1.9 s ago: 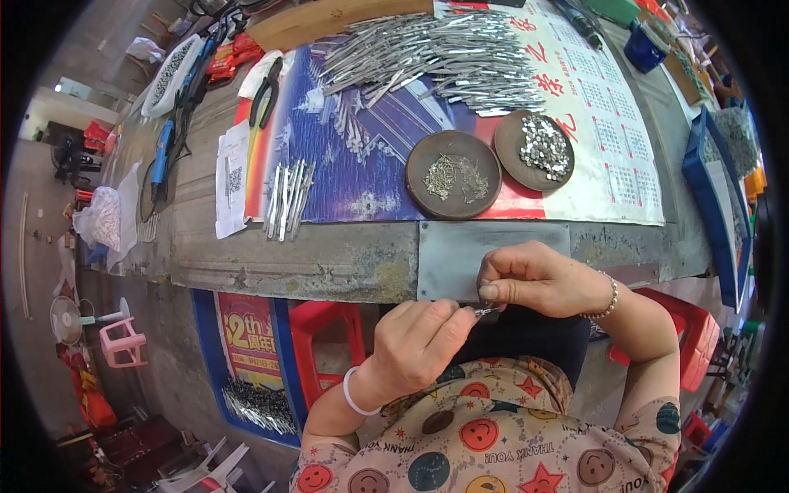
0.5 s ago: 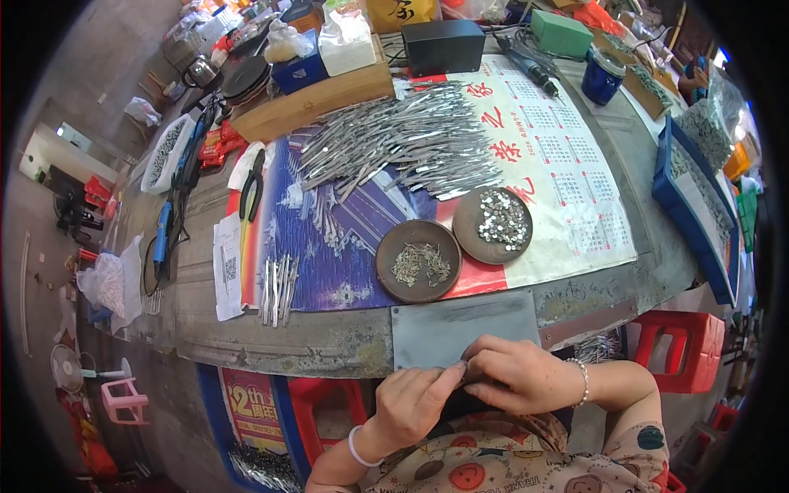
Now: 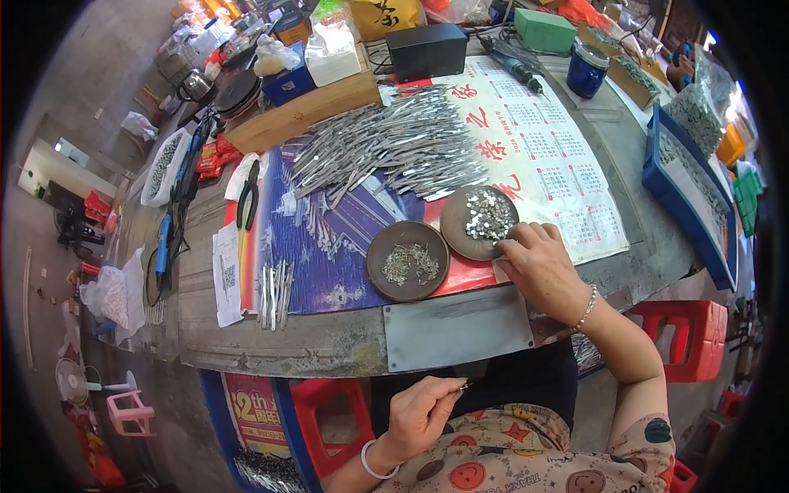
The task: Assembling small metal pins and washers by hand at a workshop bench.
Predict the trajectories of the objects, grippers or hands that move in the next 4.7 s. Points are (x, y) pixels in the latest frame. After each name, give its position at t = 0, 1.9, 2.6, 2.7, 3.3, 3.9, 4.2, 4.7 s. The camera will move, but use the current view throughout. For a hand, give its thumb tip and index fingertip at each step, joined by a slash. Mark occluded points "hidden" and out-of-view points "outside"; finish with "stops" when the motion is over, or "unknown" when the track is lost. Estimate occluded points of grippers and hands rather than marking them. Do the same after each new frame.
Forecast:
thin silver metal strip: (459, 388) (451, 375) (467, 372) (467, 372) (466, 374) (476, 380) (478, 392) (475, 396)
small silver washer: hidden (454, 373) (473, 368) (473, 368) (469, 369) (478, 384) (481, 391) (478, 392)
left hand: (453, 393)/(458, 381) (452, 385)/(454, 362) (470, 386)/(469, 371) (471, 385)/(469, 371) (472, 392)/(468, 377) (476, 398)/(477, 384) (475, 408)/(476, 392) (476, 412)/(468, 399)
right hand: (508, 263)/(510, 255) (462, 378)/(467, 368) (470, 377)/(478, 366) (469, 377)/(478, 366) (466, 377)/(474, 372) (472, 383)/(485, 378) (528, 309)/(536, 300) (485, 390)/(526, 343)

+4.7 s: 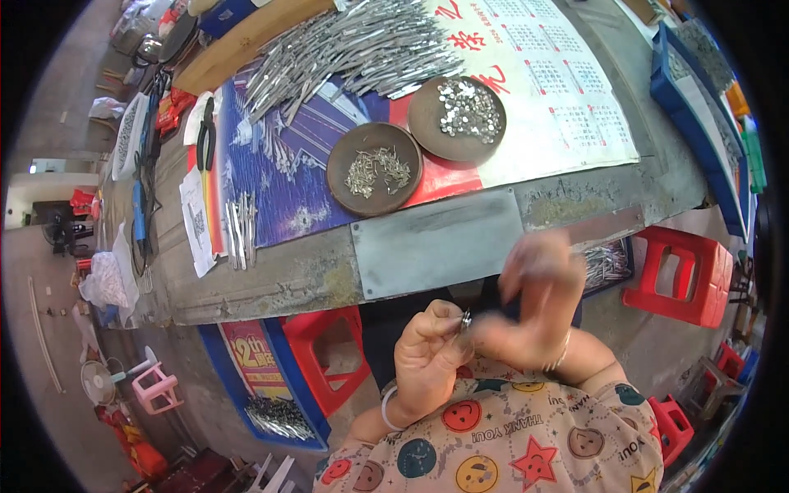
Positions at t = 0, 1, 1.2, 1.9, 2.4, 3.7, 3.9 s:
thin silver metal strip: (464, 323) (492, 294) (494, 301) (478, 307) (487, 216) (478, 215) (461, 245)
small silver washer: (467, 318) (500, 276) (502, 283) (489, 285) hidden hidden hidden
left hand: (466, 342)/(454, 329) (478, 280)/(500, 275) (480, 290)/(501, 291) (470, 294)/(492, 286) (462, 232)/(484, 213) (446, 237)/(476, 214) (455, 261)/(468, 232)
right hand: (473, 319)/(521, 260) (515, 269)/(520, 264) (513, 274)/(519, 272) (508, 269)/(511, 269) (554, 226)/(561, 223) (538, 226)/(549, 222) (522, 251)/(532, 245)

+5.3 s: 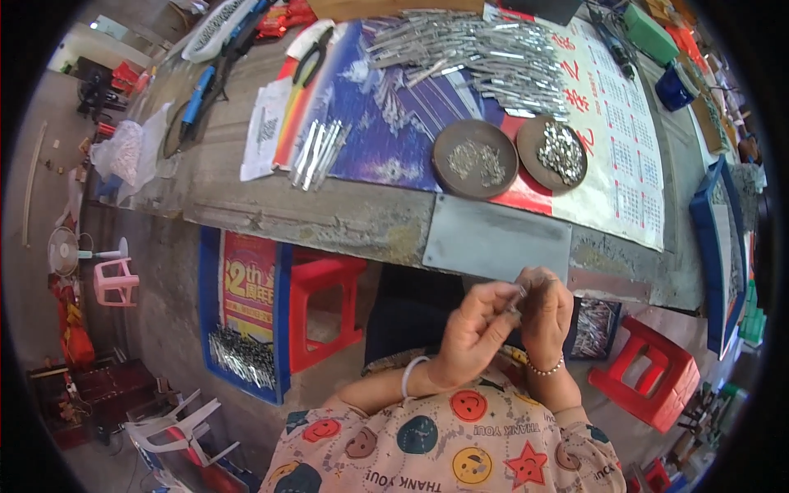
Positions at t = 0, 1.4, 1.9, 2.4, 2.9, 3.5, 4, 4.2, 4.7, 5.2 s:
thin silver metal strip: hidden hidden hidden hidden hidden hidden hidden (442, 63) (370, 69) (453, 301)
left hand: (511, 315)/(513, 284) (355, 208)/(354, 195) (371, 168)/(381, 148) (518, 326)/(546, 301) (395, 322)/(415, 292) (394, 124)/(396, 111) (440, 72)/(446, 54) (441, 68)/(443, 57) (372, 72)/(364, 62) (454, 308)/(458, 294)
right hand: (544, 280)/(521, 295) (528, 282)/(527, 278) (542, 276)/(541, 270) (530, 271)/(534, 266) (528, 278)/(533, 274) (520, 286)/(528, 277) (509, 287)/(517, 280) (507, 288)/(516, 280) (517, 279)/(523, 273) (474, 179)/(474, 159)

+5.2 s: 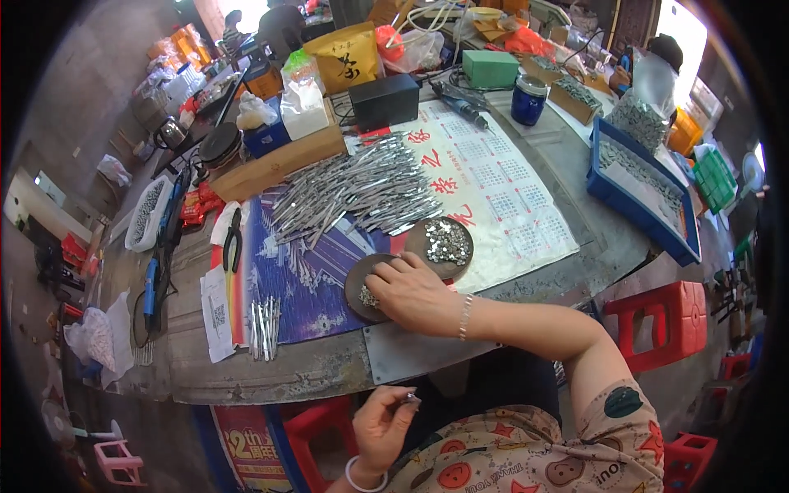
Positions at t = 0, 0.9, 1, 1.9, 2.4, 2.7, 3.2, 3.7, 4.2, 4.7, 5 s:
thin silver metal strip: (409, 398) (415, 405) (418, 404) (442, 396) (454, 401) (460, 407) (449, 391) (439, 375) (431, 367) (433, 376) (434, 366)
tiny metal pin: hidden hidden hidden (443, 391) (453, 396) (457, 404) hidden hidden hidden hidden hidden
left hand: (413, 403)/(410, 391) (419, 409)/(414, 400) (420, 409)/(417, 398) (441, 405)/(433, 395) (450, 407)/(442, 400) (458, 413)/(446, 407) (442, 401)/(438, 392) (432, 387)/(433, 374) (429, 372)/(429, 360) (434, 382)/(435, 371) (435, 378)/(435, 360)
right hand: (385, 301)/(378, 287) (379, 272)/(381, 263) (380, 271)/(381, 264) (435, 386)/(430, 382) (446, 392)/(440, 387) (456, 405)/(446, 399) (465, 401)/(454, 391) (453, 371)/(455, 362) (473, 284)/(468, 270) (463, 271)/(466, 269) (464, 360)/(463, 353)

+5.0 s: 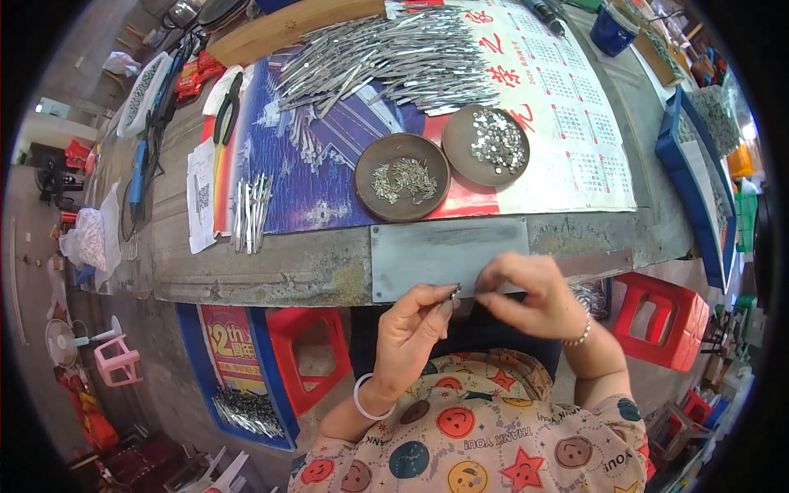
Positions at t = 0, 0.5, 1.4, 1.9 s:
thin silver metal strip: (451, 296) (468, 291) (479, 305) (490, 309)
small silver washer: (477, 293) (471, 297) (484, 303) (494, 308)
left hand: (448, 312)/(453, 289) (463, 311)/(468, 283) (476, 322)/(480, 303) (487, 329)/(490, 311)
right hand: (489, 299)/(491, 291) (478, 308)/(482, 297) (482, 312)/(489, 298) (491, 312)/(499, 309)

